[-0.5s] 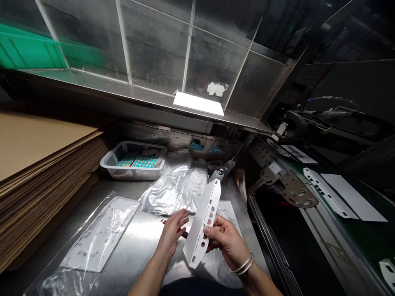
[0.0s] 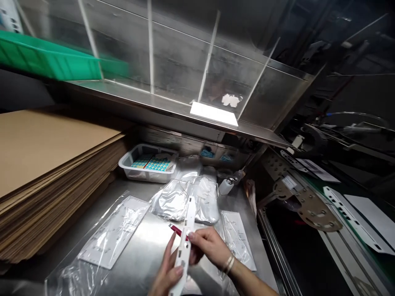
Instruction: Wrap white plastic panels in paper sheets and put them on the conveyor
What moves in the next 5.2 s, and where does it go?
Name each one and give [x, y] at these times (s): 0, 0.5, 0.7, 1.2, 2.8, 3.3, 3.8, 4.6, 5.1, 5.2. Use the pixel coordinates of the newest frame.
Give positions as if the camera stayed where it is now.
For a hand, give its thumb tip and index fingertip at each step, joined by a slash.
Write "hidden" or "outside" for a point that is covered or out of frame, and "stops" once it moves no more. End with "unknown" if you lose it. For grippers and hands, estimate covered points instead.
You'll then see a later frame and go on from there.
white plastic panel: [185, 245] [155, 239] [144, 237] [162, 215] hidden hidden hidden [111, 232] stops
white plastic panel: hidden hidden hidden hidden hidden hidden hidden [187, 255] [221, 238] [218, 234]
clear plastic bag: hidden [165, 205] [174, 201] [160, 205] hidden hidden hidden [106, 244] stops
right hand: [189, 231]/[190, 243] [165, 211]/[168, 210] [164, 205]/[169, 207] [177, 180]/[176, 183] outside/[235, 282] unknown

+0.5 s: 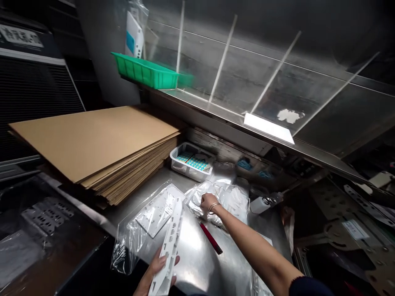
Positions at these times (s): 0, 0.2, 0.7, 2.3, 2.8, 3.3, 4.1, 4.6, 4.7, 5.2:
white plastic panel: [198, 226] [189, 220] [204, 207] hidden hidden hidden [162, 206] stops
white plastic panel: hidden hidden hidden hidden hidden hidden [250, 247] [284, 248] [279, 243] [270, 227]
clear plastic bag: [199, 200] [207, 199] [199, 199] hidden hidden hidden [161, 213] stops
right hand: [199, 205]/[202, 205] [200, 200]/[204, 203] [219, 181]/[216, 184] outside unknown

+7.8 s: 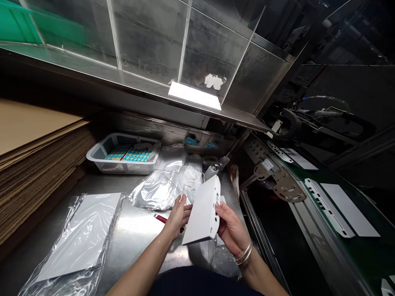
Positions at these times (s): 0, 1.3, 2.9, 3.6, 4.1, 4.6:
white plastic panel: [203, 211] [134, 222] [180, 204] [178, 203] [174, 210] hidden
small white wiping cloth: [193, 177] [192, 178] [214, 167] [204, 166] [164, 217] [181, 180]
left hand: [187, 195]/[185, 196] [131, 234]/[127, 216] [173, 214]/[173, 201] [173, 216]/[168, 198] [166, 229]/[157, 207] unknown
right hand: [217, 205]/[214, 205] [199, 185]/[197, 185] [216, 166]/[214, 166] [208, 172]/[204, 169] [181, 202]/[170, 199] [178, 184]/[177, 184]

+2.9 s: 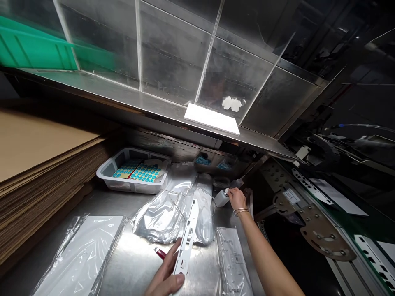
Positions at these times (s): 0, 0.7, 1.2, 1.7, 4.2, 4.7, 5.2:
white plastic panel: [186, 243] [184, 241] [178, 251] hidden [242, 272] stops
small white wiping cloth: [226, 192] [217, 195] [168, 273] [191, 207] [203, 198] stops
left hand: [177, 268]/[178, 240] [177, 270]/[172, 234] [166, 291]/[159, 246] unknown
right hand: [229, 192]/[226, 191] [221, 204]/[216, 198] [188, 249]/[175, 243] [185, 212]/[184, 211] [280, 277]/[277, 262] unknown

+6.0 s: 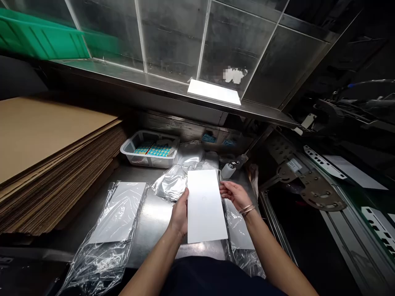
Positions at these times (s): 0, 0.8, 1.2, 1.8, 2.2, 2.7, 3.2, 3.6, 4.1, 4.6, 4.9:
white plastic panel: [206, 206] [204, 199] [216, 196] [228, 213] [211, 203] [216, 201] [220, 203] [214, 205] [151, 216] [139, 220] [146, 209]
left hand: [191, 189]/[202, 191] [188, 184]/[196, 184] [233, 230]/[210, 189] [225, 218]/[229, 219] [198, 185]/[205, 192] [196, 192]/[197, 194] [199, 199]/[201, 194] [198, 202]/[200, 196] [150, 227]/[149, 216] [131, 232]/[141, 221] [138, 218]/[145, 213]
right hand: [224, 182]/[220, 183] [220, 199]/[213, 203] [218, 199]/[200, 203] [229, 211]/[228, 201] [228, 199]/[219, 200] [224, 202]/[218, 196] [217, 211]/[212, 203] [215, 212]/[209, 204] [176, 191]/[176, 194] [174, 188]/[173, 188] [172, 187]/[171, 189]

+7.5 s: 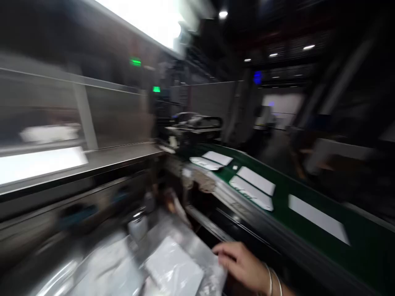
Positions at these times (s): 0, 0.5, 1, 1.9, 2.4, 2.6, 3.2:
white plastic panel: [318, 218] [267, 202] [232, 191] outside outside outside outside

